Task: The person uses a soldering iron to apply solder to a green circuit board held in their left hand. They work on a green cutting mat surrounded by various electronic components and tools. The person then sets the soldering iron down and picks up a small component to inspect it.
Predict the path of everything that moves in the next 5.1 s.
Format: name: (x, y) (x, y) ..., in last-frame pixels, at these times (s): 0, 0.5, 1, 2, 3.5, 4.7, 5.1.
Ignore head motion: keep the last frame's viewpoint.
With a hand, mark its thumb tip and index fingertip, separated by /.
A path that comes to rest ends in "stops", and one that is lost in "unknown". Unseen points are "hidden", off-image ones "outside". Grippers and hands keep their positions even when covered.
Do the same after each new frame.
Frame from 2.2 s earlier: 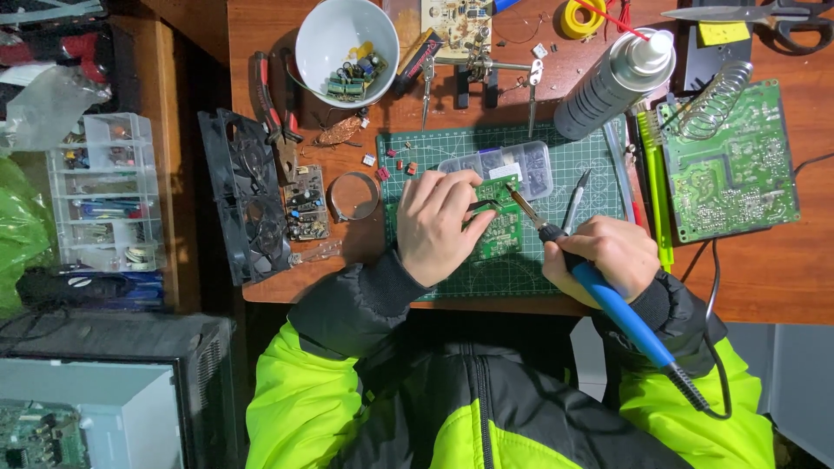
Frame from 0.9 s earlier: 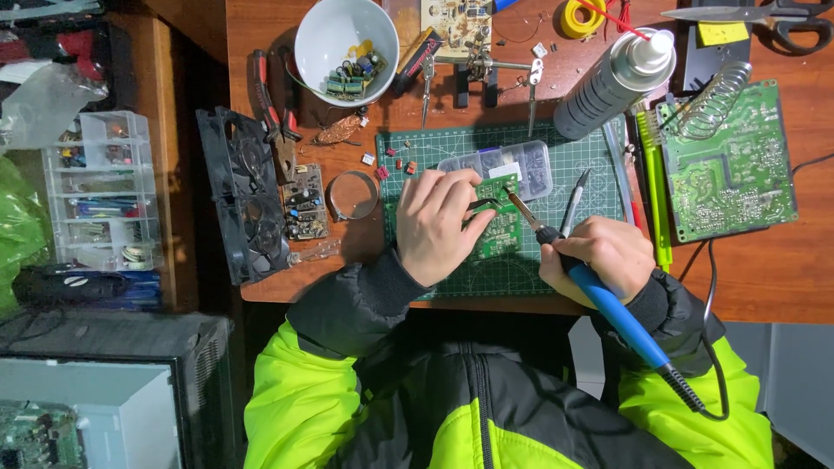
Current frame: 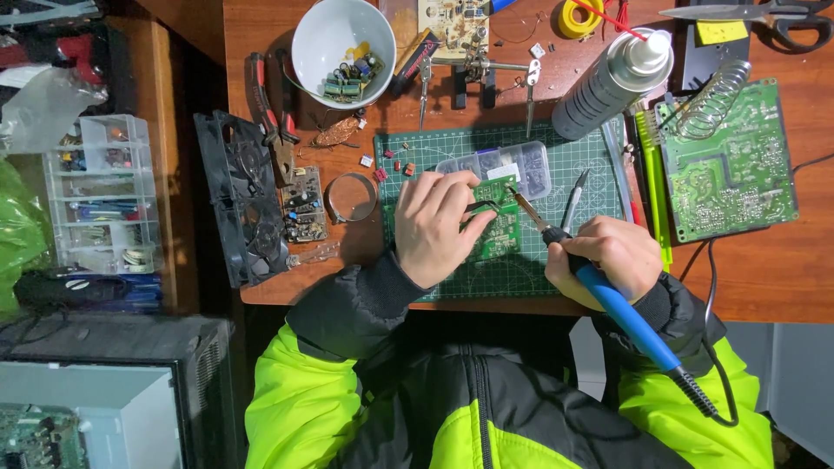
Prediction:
blue-handled soldering iron: (598, 283) (600, 282) (614, 278) (623, 269) (615, 268) (606, 269) (607, 269)
right hand: (554, 246)/(562, 248) (557, 246)/(566, 245) (571, 249)/(578, 247) (584, 229)/(593, 240) (573, 231)/(580, 235) (566, 239)/(574, 238) (564, 237)/(573, 238)

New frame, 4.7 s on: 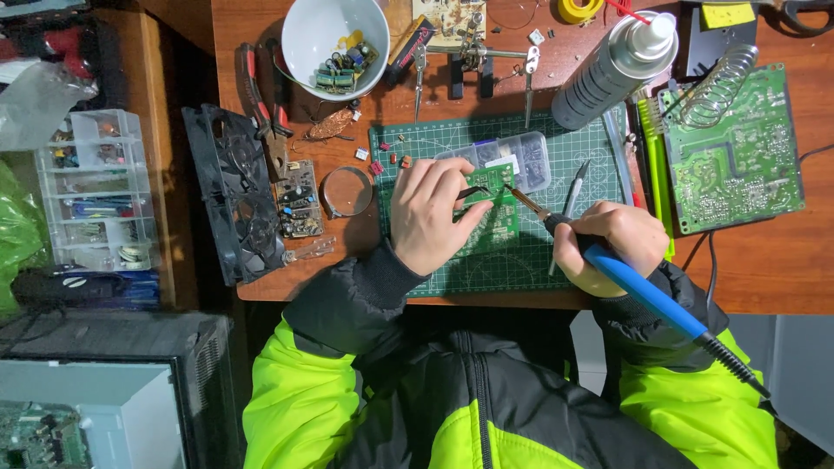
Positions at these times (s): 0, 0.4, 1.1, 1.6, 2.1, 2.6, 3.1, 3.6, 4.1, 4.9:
blue-handled soldering iron: (607, 263) (608, 263) (601, 263) (599, 262) (600, 263) (601, 264) (601, 263) (594, 277) (591, 276) (589, 282)
right hand: (566, 233)/(574, 232) (564, 231)/(573, 231) (561, 230)/(571, 232) (559, 232)/(569, 232) (559, 233)/(568, 231) (559, 234)/(570, 232) (560, 236)/(572, 233) (546, 244)/(558, 242) (546, 245)/(557, 238) (545, 242)/(553, 246)

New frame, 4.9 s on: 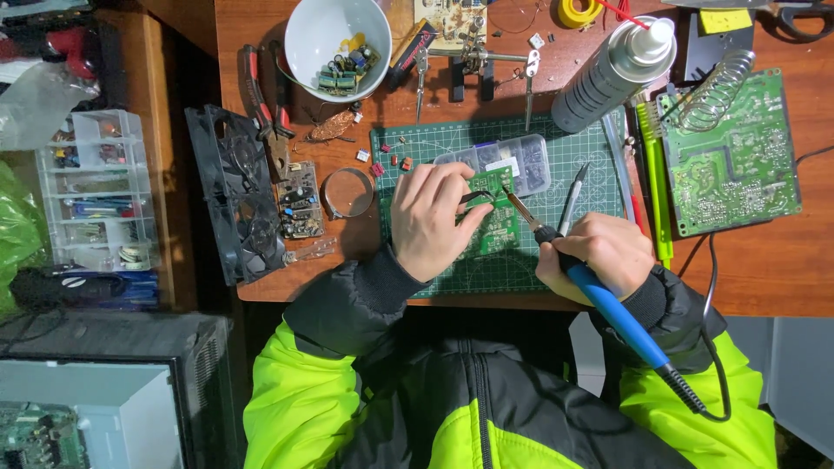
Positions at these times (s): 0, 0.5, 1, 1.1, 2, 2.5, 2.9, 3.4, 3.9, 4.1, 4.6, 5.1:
blue-handled soldering iron: (589, 283) (586, 283) (583, 282) (587, 283) (598, 271) (599, 272) (615, 267) stops
right hand: (545, 243)/(553, 248) (540, 244)/(549, 247) (540, 242)/(549, 247) (544, 242)/(552, 249) (560, 235)/(568, 235) (558, 236)/(567, 237) (574, 228)/(584, 233) (574, 222)/(586, 232) (566, 228)/(577, 233) stops

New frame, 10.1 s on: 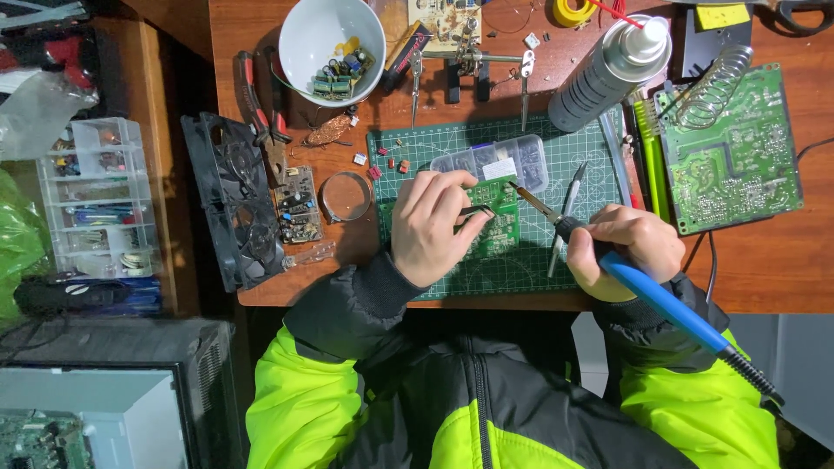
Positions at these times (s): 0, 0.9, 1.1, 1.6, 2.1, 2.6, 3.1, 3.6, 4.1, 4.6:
right hand: (577, 226)/(589, 238) (570, 230)/(587, 238) (572, 231)/(589, 239) (574, 229)/(590, 239) (577, 226)/(595, 237) (576, 225)/(594, 234) (565, 232)/(576, 229) stops

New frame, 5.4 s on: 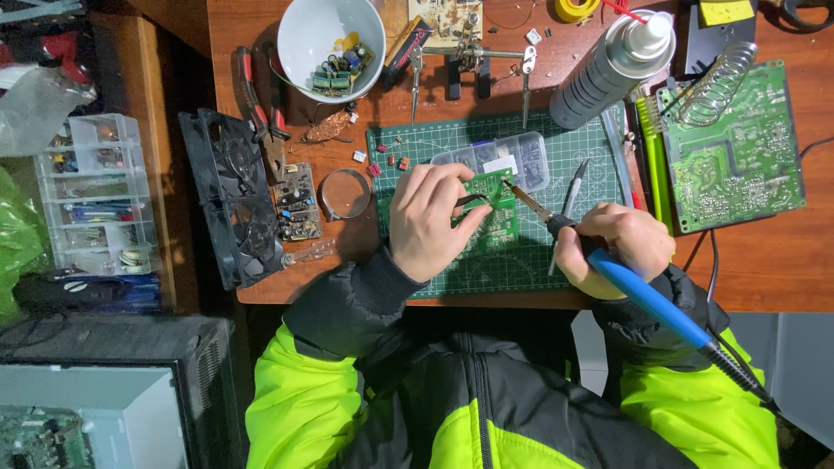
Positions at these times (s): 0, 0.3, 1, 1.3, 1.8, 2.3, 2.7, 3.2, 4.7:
right hand: (566, 234)/(578, 233) (571, 233)/(581, 236) (569, 234)/(580, 236) (573, 236)/(583, 236) (567, 237)/(577, 234) (573, 240)/(582, 237) (576, 243)/(585, 238) (575, 235)/(586, 239) (578, 219)/(599, 234)

